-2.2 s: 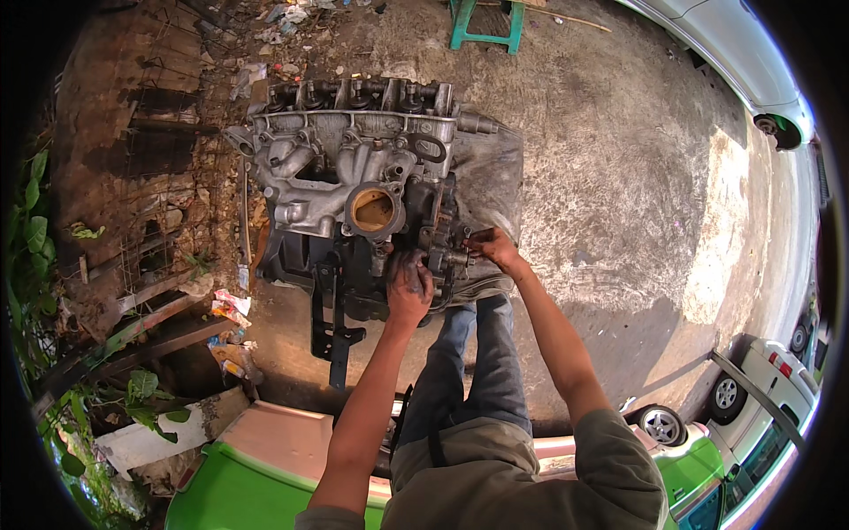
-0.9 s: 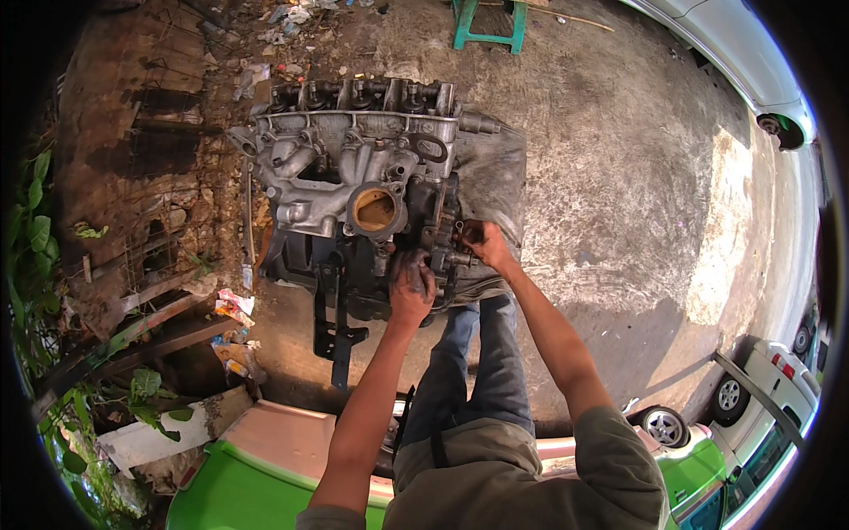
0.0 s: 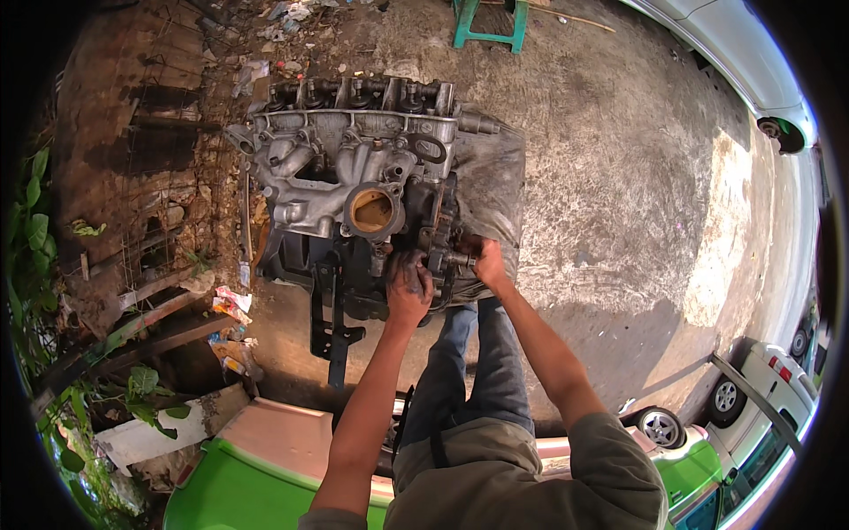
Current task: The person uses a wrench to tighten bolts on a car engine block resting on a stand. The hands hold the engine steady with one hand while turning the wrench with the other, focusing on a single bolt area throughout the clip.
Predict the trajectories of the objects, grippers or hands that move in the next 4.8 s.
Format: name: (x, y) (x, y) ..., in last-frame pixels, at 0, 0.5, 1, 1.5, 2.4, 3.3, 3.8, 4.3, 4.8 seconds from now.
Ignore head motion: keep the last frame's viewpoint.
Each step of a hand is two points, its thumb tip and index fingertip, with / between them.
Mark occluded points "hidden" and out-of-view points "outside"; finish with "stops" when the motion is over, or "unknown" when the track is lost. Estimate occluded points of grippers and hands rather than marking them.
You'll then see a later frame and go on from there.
right hand: (465, 255)/(462, 241) (472, 251)/(462, 237) (467, 245)/(459, 235) (457, 236)/(458, 244) (461, 242)/(463, 235) (468, 243)/(470, 237) (461, 234)/(463, 237) (465, 246)/(467, 243) (478, 252)/(468, 235)

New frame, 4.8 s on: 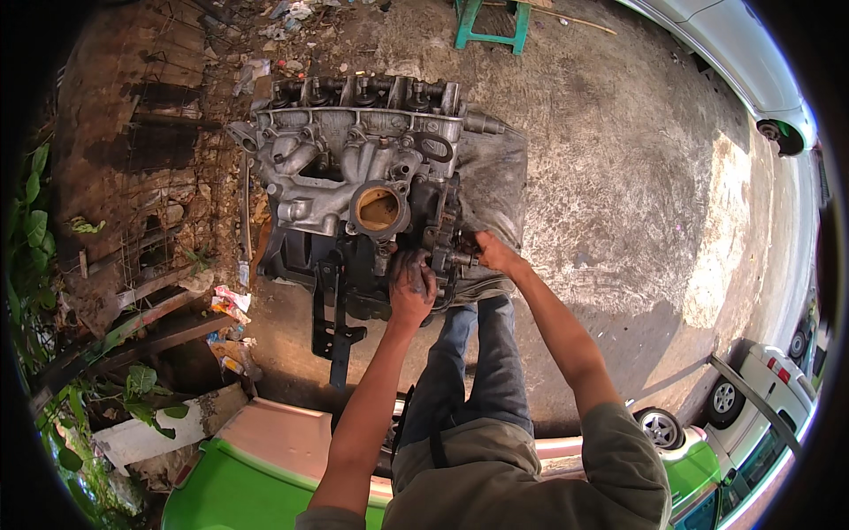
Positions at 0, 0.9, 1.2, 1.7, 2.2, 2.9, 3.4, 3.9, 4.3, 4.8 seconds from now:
right hand: (480, 257)/(470, 240) (476, 250)/(465, 244) (476, 248)/(464, 245) (458, 245)/(465, 245) (463, 241)/(470, 241) (462, 250)/(462, 241) (460, 250)/(464, 246) (463, 249)/(463, 243) (458, 239)/(465, 243) (462, 253)/(460, 249)

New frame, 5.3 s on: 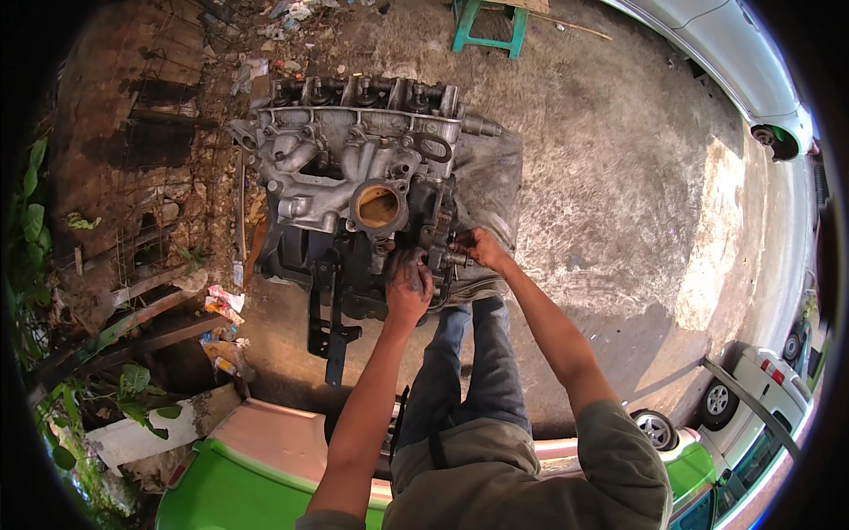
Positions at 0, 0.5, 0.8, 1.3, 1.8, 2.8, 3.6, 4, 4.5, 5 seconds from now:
right hand: (453, 247)/(456, 245) (457, 250)/(457, 243) (457, 244)/(451, 240) (462, 253)/(453, 243) (471, 252)/(457, 241) (462, 249)/(460, 244) (466, 239)/(462, 238) (477, 241)/(483, 234) (463, 240)/(469, 235) (457, 246)/(461, 243)

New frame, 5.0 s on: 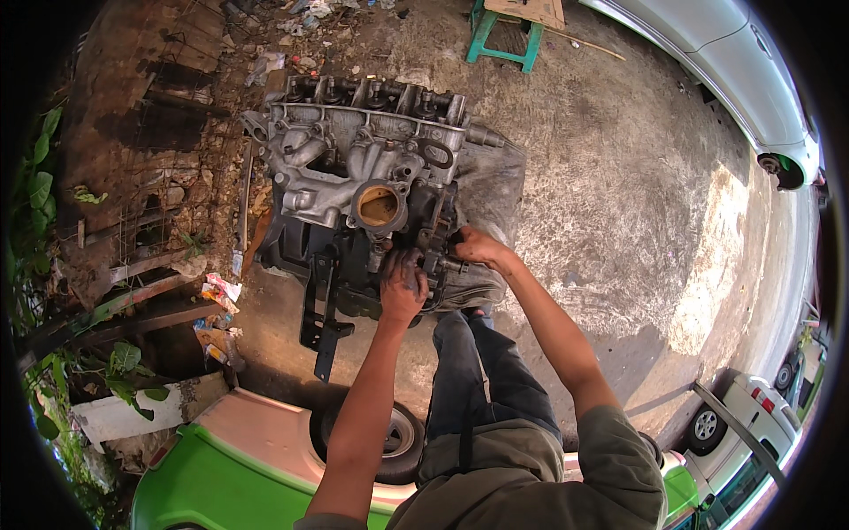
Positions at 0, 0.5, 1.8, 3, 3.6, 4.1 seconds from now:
small metal socket wrench: (456, 240) (462, 250) (487, 244) (462, 255) (459, 262) (459, 265)
right hand: (454, 252)/(459, 250) (453, 261)/(455, 247) (479, 243)/(480, 241) (459, 258)/(461, 246) (454, 268)/(460, 252) (454, 266)/(460, 253)

